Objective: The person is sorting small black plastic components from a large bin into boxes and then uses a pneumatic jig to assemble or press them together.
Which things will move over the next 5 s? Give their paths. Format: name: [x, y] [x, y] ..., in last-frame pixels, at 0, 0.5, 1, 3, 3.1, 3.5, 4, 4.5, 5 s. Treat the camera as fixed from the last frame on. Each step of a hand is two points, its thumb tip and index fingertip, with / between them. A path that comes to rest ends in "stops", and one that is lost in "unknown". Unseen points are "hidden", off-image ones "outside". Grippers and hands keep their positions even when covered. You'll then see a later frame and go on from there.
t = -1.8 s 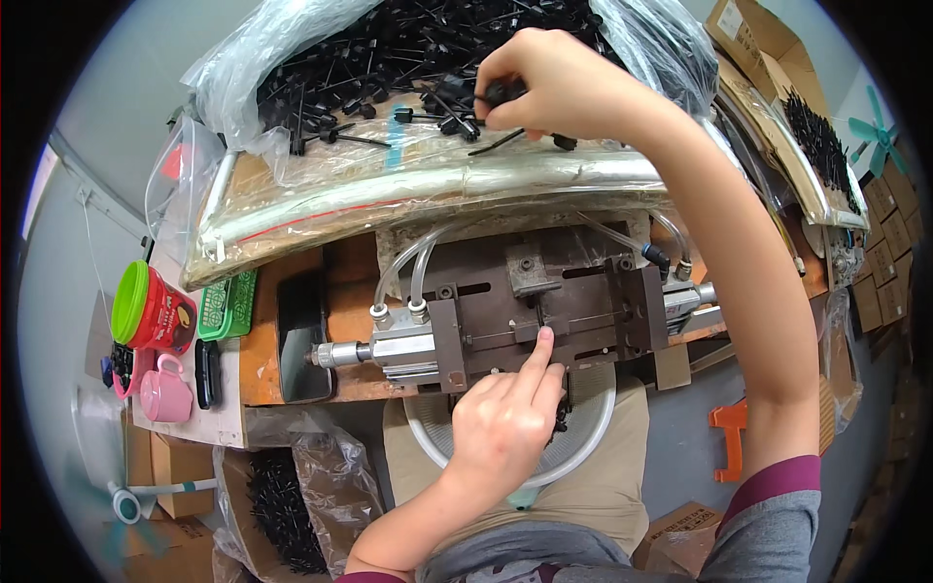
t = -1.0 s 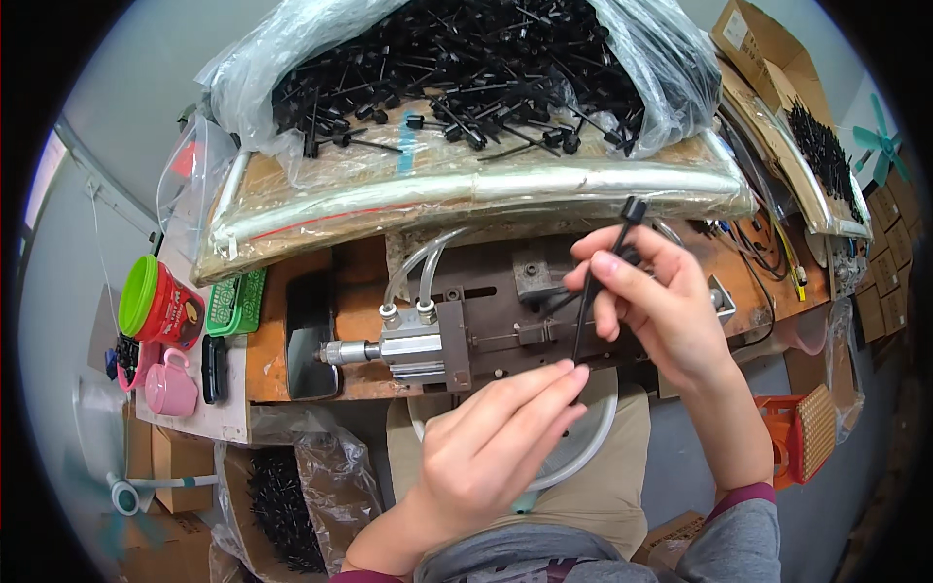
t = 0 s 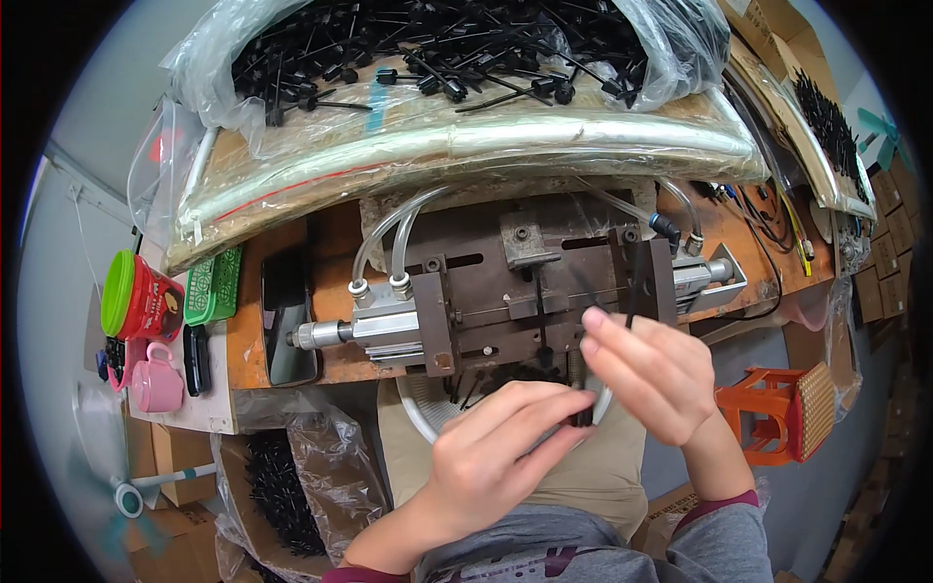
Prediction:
small bunch of black plastic stems: [630, 309] [630, 326] [585, 369] hidden hidden hidden hidden hidden hidden
black plastic stem with cap: [583, 382] [539, 297] [550, 324] hidden hidden hidden hidden hidden hidden
black plastic stem with cap: hidden hidden hidden [483, 228] [503, 264] [533, 299] [541, 298] hidden hidden
bent black plastic stem with cap: [503, 99] [503, 99] [503, 99] [523, 100] [522, 102] [583, 114] [603, 371] [461, 430] hidden
left hand: [576, 430]/[582, 392] [547, 381]/[547, 351] [576, 414]/[574, 383] [487, 261]/[496, 167] [502, 309]/[501, 207] [543, 389]/[537, 367] [557, 376]/[557, 342] [473, 435]/[475, 416] [253, 452]/[242, 437]
right hand: [604, 357]/[604, 333] [627, 359]/[635, 331] [570, 396]/[563, 354] [545, 88]/[540, 74] [544, 89]/[541, 77] [594, 150]/[589, 123] [594, 409]/[609, 384] [438, 392]/[427, 382] [83, 173]/[90, 125]

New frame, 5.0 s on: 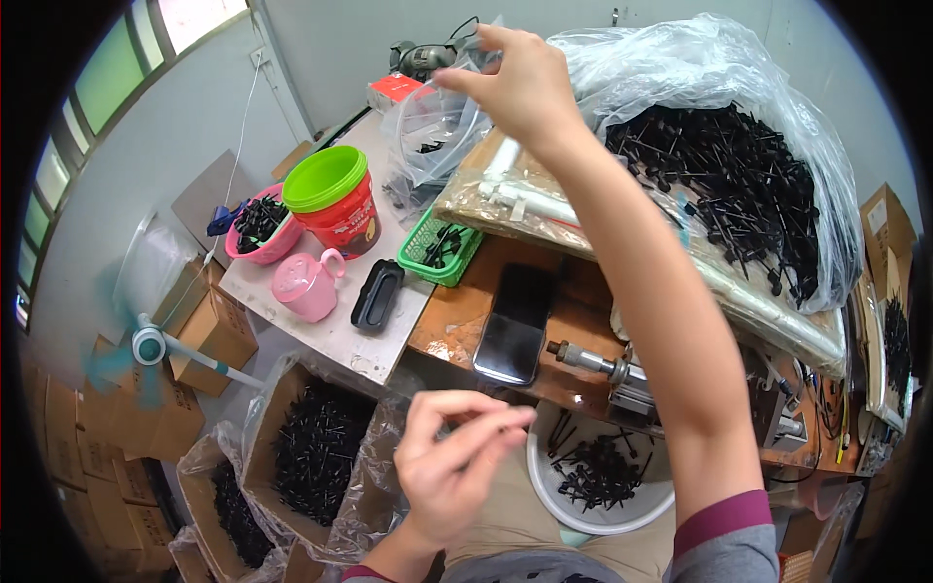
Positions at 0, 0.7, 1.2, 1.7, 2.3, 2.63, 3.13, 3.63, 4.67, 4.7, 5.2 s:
black plastic stem with cap: [640, 206] [640, 206] [636, 201] [665, 292] [682, 398] [685, 394] hidden hidden hidden hidden hidden
bunch of black plastic stems: hidden hidden [698, 235] [717, 248] [805, 334] [748, 429] [743, 437] [734, 444] [744, 441] [746, 441] [773, 432]
black plastic stem with cap: hidden hidden hidden hidden hidden hidden hidden hidden [730, 454] [728, 451] [688, 398]
left hand: [494, 421]/[498, 405] [547, 222]/[541, 209] [628, 198]/[629, 194] [697, 411]/[693, 397] [668, 455]/[679, 436] [672, 449]/[679, 436] [676, 472]/[692, 448] [678, 454]/[690, 432] [697, 485]/[720, 458] [696, 487]/[718, 460] [675, 457]/[681, 437]
right hand: [445, 72]/[469, 39] [749, 231]/[750, 222] [713, 257]/[718, 240] [733, 254]/[734, 239] [786, 327]/[787, 304] [741, 435]/[752, 405] [736, 435]/[747, 411] [720, 462]/[737, 430] [733, 444]/[730, 431] [735, 443]/[730, 428] [814, 437]/[768, 399]

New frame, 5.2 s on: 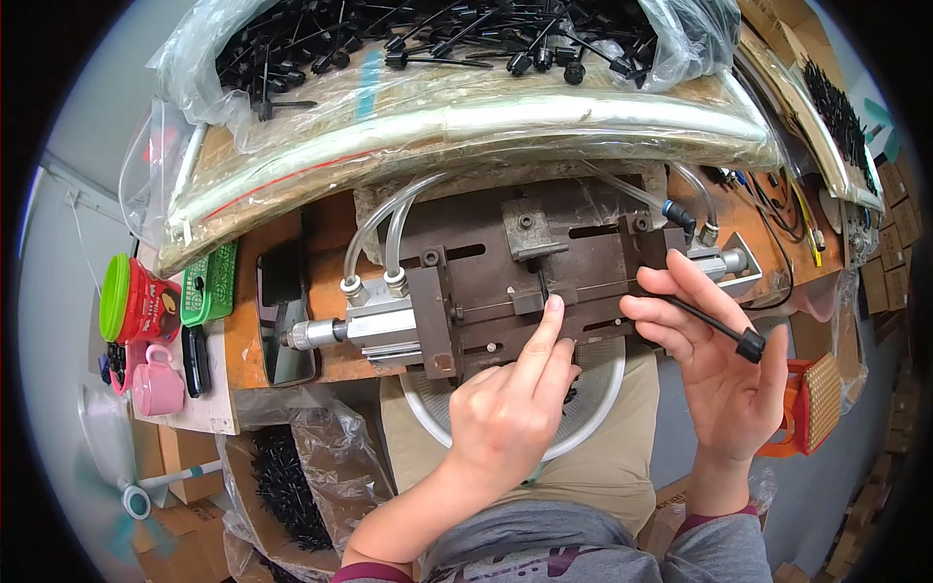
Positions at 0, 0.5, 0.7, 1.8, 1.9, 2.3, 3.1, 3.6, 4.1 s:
bunch of black plastic stems: [703, 319] [598, 336] [544, 286] hidden hidden hidden hidden hidden hidden
black plastic stem with cap: hidden hidden hidden [484, 277] [510, 288] [545, 286] hidden hidden hidden
small bunch of black plastic stems: hidden hidden hidden hidden hidden [469, 56] [604, 42] [628, 37] [732, 241]
black plastic stem with cap: hidden hidden hidden hidden hidden hidden hidden [519, 107] [548, 291]
left hand: [564, 377]/[555, 352] [519, 216]/[522, 184] [394, 74]/[390, 42] [521, 401]/[507, 349] [538, 406]/[533, 362] [558, 382]/[555, 358] [583, 264]/[472, 127] [447, 170]/[440, 97] [553, 379]/[554, 354]
right hand: [790, 322]/[677, 256] [588, 394]/[608, 369] [559, 381]/[563, 364] [505, 52]/[480, 22] [506, 62]/[472, 30] [488, 61]/[467, 41] [608, 35]/[582, 12] [634, 24]/[612, 0] [711, 215]/[719, 174]

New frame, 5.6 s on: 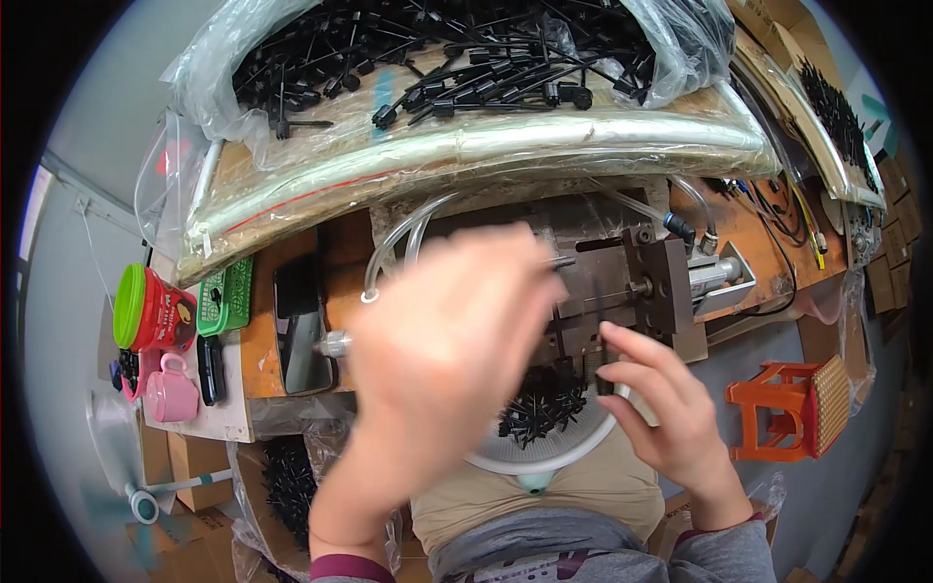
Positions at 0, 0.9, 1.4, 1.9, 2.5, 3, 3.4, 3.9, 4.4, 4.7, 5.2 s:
black plastic stem with cap: hidden [537, 286] [552, 290] [560, 295] hidden hidden hidden hidden hidden hidden hidden
bunch of black plastic stems: hidden hidden [489, 93] [592, 1] [618, 352] [676, 346] [647, 378] [713, 349] [663, 364] [649, 371] [711, 356]
black plastic stem with cap: hidden hidden hidden hidden [584, 384] [555, 299] [558, 325] hidden hidden hidden hidden
black plastic stem with cap: hidden hidden hidden hidden hidden hidden [626, 355] [553, 305] [560, 323] hidden hidden
black plastic stem with cap: hidden hidden hidden hidden hidden hidden hidden hidden hidden [626, 412] [556, 299]
left hand: [538, 289]/[539, 253] [539, 379]/[543, 333] [566, 382]/[561, 357] [579, 384]/[574, 350] [582, 443]/[582, 390] [571, 383]/[566, 361] [600, 424]/[602, 390] [561, 390]/[564, 362] [592, 433]/[619, 398] [600, 466]/[616, 429] [555, 382]/[565, 358]
right hand: [610, 399]/[615, 373] [566, 103]/[553, 89] [523, 92]/[491, 68] [568, 20]/[566, 30] [610, 364]/[602, 336] [654, 369]/[660, 333] [625, 388]/[623, 372] [700, 342]/[683, 334] [665, 347]/[642, 362] [654, 348]/[611, 344] [678, 354]/[676, 331]

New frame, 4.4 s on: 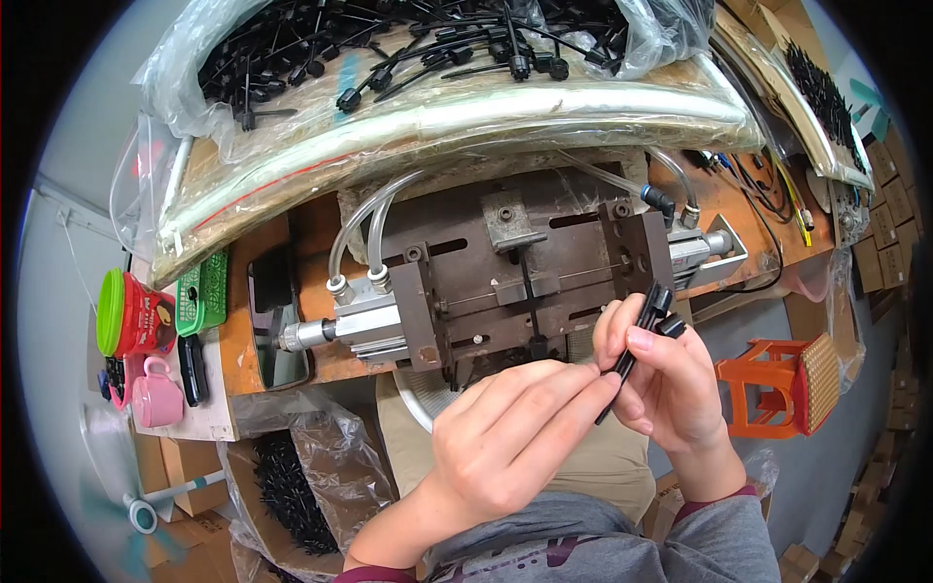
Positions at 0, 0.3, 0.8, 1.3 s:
bunch of black plastic stems: [641, 343] [627, 350] [693, 334] [625, 339]
black plastic stem with cap: hidden [601, 395] [526, 279] [530, 305]
left hand: [571, 417]/[595, 380] [580, 450]/[594, 413] [531, 364]/[540, 340] [574, 417]/[571, 377]
right hand: [643, 326]/[619, 341] [631, 326]/[585, 324] [657, 332]/[654, 309] [600, 360]/[602, 324]

